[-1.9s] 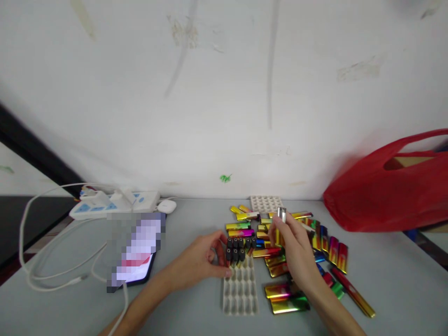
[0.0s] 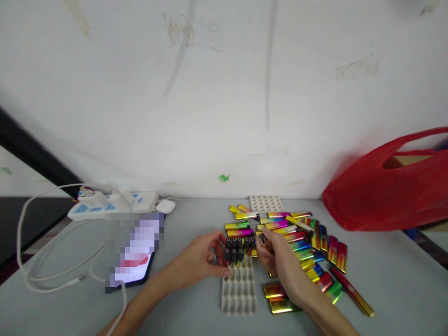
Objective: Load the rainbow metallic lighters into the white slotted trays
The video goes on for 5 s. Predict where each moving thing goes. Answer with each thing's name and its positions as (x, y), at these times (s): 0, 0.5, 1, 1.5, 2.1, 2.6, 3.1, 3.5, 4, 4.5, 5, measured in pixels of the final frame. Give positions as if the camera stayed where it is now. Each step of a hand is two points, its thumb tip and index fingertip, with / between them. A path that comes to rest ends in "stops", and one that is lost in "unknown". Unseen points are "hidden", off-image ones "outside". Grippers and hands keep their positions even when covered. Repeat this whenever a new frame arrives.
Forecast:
silver and gold lighter: (265, 242) (263, 241) (266, 237) (276, 240) (249, 258) (247, 261) (247, 257) stops
red and gold lighter: (260, 253) (260, 253) (260, 253) (260, 253) (260, 253) (260, 253) (260, 253) (260, 253) (263, 253) (268, 229) (271, 218)
right hand: (261, 226)/(266, 257) (259, 226)/(264, 256) (265, 221)/(265, 247) (272, 214)/(264, 223) (248, 265)/(248, 253) (247, 263)/(246, 259) (244, 262)/(242, 256) (266, 240)/(265, 244) (264, 255)/(260, 255) (261, 231)/(265, 233) (276, 211)/(267, 209)

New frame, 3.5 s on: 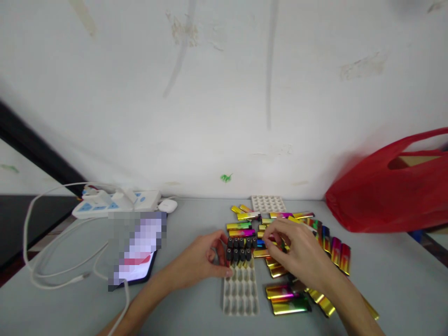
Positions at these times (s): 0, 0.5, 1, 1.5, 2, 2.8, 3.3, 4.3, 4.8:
white slotted tray: (241, 285) (241, 285) (241, 285) (241, 285) (240, 294) (243, 292) (244, 288) stops
red and gold lighter: (263, 253) (266, 253) (271, 229) (274, 217) (279, 217) (272, 230) (277, 235) (274, 240) (277, 236)
left hand: (240, 277)/(232, 254) (238, 277)/(232, 253) (237, 277)/(232, 253) (236, 276)/(232, 254) (236, 286)/(231, 259) (238, 283)/(233, 256) (239, 278)/(235, 253) stops
right hand: (268, 241)/(267, 244) (266, 256)/(261, 255) (263, 232)/(267, 234) (279, 211)/(269, 209) (274, 220)/(275, 217) (266, 218)/(260, 232) (269, 217)/(277, 250) (263, 225)/(275, 252) (266, 221)/(277, 247)

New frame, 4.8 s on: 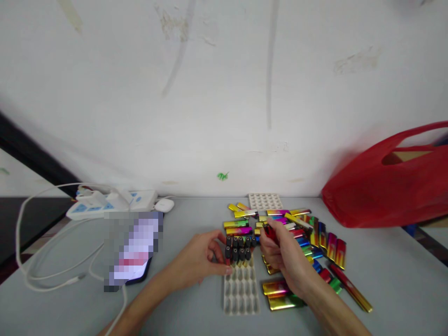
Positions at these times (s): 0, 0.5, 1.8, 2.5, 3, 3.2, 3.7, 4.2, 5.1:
red and gold lighter: (271, 233) hidden (266, 250) (255, 254) stops

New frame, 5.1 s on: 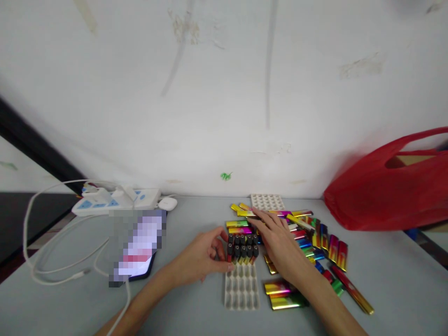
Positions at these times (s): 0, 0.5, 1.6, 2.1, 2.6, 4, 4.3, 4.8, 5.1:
silver and gold lighter: (248, 214) (260, 220) (266, 222) (278, 231) (279, 227) (284, 225) (285, 225) (277, 229) (275, 230)
right hand: (269, 233)/(247, 219) (265, 229)/(248, 218) (269, 212)/(264, 208) (270, 212)/(271, 221) (280, 205)/(273, 234) (282, 204)/(276, 227) (283, 205)/(276, 227) (269, 214)/(277, 242) (267, 219)/(278, 243)

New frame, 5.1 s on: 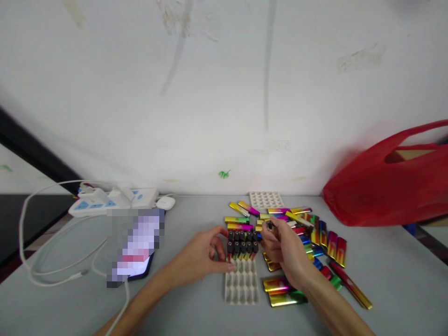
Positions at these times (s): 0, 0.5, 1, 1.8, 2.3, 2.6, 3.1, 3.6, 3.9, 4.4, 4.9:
silver and gold lighter: (272, 228) (272, 228) (272, 228) (275, 227) (271, 226) (268, 237) (231, 274) (232, 271) (232, 266) (232, 262) (232, 262)
left hand: (237, 272)/(233, 243) (238, 281)/(232, 243) (238, 281)/(231, 244) (237, 280)/(231, 244) (238, 280)/(232, 245) (239, 281)/(232, 246) (233, 286)/(232, 249) (234, 285)/(231, 249) (236, 286)/(232, 249) stops
right hand: (265, 217)/(276, 241) (265, 214)/(277, 239) (265, 215)/(276, 238) (267, 213)/(276, 240) (273, 211)/(265, 216) (265, 232)/(261, 226) (232, 282)/(226, 268) (231, 279)/(226, 270) (234, 273)/(227, 266) (266, 224)/(260, 219) (274, 226)/(267, 222)

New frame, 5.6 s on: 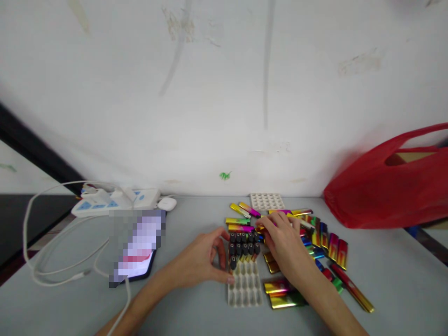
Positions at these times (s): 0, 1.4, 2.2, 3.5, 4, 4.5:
purple and gold lighter: (269, 225) (268, 218) (279, 222) (276, 232) (273, 238) hidden
right hand: (269, 230)/(256, 226) (268, 215)/(267, 214) (271, 214)/(278, 221) (268, 214)/(278, 245) (265, 226)/(266, 239) unknown

